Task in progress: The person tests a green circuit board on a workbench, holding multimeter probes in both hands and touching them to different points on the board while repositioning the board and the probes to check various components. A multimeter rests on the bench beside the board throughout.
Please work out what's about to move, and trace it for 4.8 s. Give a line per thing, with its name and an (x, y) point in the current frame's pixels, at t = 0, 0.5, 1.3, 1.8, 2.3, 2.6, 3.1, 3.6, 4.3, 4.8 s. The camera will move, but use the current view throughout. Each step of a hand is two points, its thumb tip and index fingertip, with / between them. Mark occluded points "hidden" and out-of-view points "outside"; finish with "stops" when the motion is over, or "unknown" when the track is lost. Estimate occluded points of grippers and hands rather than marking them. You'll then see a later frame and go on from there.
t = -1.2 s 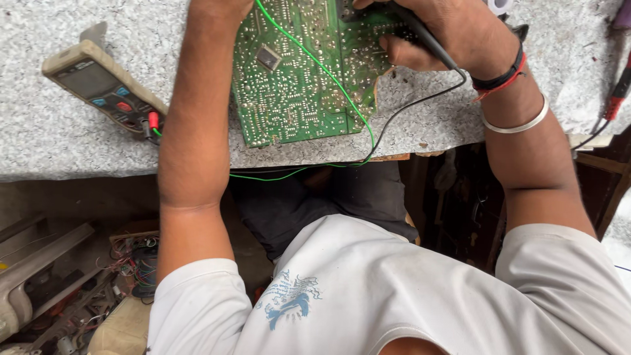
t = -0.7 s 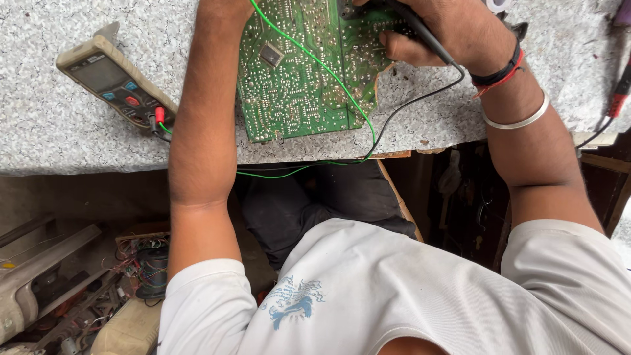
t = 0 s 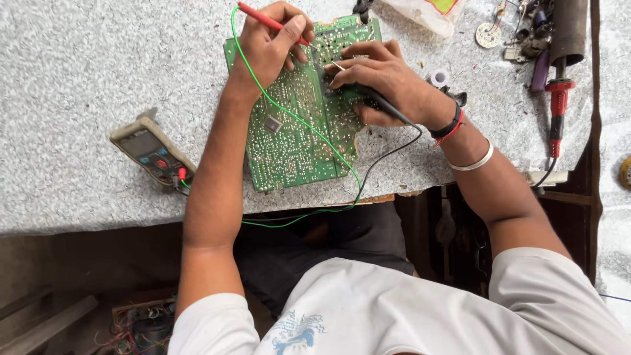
red multimeter probe with green lead: (272, 24) (272, 27) (262, 24) (244, 35) (226, 32) (228, 30) (220, 31) (224, 32) (227, 33) (232, 32)
black multimeter probe: (380, 100) (386, 100) (384, 106) (430, 168) (465, 217) (483, 241) (478, 248) (472, 239) (479, 250) (467, 240)
left hand: (300, 19)/(306, 29) (301, 22)/(307, 31) (293, 17)/(301, 27) (238, 28)/(247, 39) (219, 29)/(230, 35) (202, 33)/(220, 34) (211, 28)/(228, 29) (219, 27)/(231, 34) (223, 27)/(233, 35) (229, 22)/(239, 34)
right hand: (359, 114)/(336, 87) (360, 120)/(339, 95) (360, 145)/(347, 102) (413, 205)/(423, 165) unknown

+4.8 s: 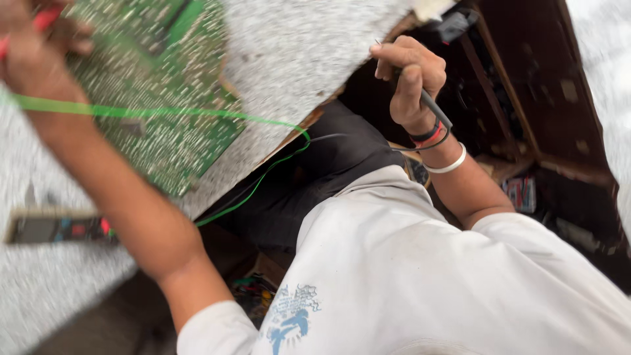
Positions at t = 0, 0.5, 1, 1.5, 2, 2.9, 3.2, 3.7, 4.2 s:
red multimeter probe with green lead: (37, 24) (102, 96) (174, 175) (228, 150) (232, 136) (240, 133) stops
black multimeter probe: (422, 94) (297, 41) (317, 58) (303, 68) (305, 62) (311, 63) (308, 66) (308, 58) (306, 72)
right hand: (409, 71)/(382, 42) (262, 39)/(261, 26) (273, 65)/(276, 56) (266, 76)/(258, 72) (262, 62)/(258, 61) (270, 62)/(261, 62) (269, 66)/(260, 65) (267, 70)/(258, 70) (266, 75)/(258, 74)

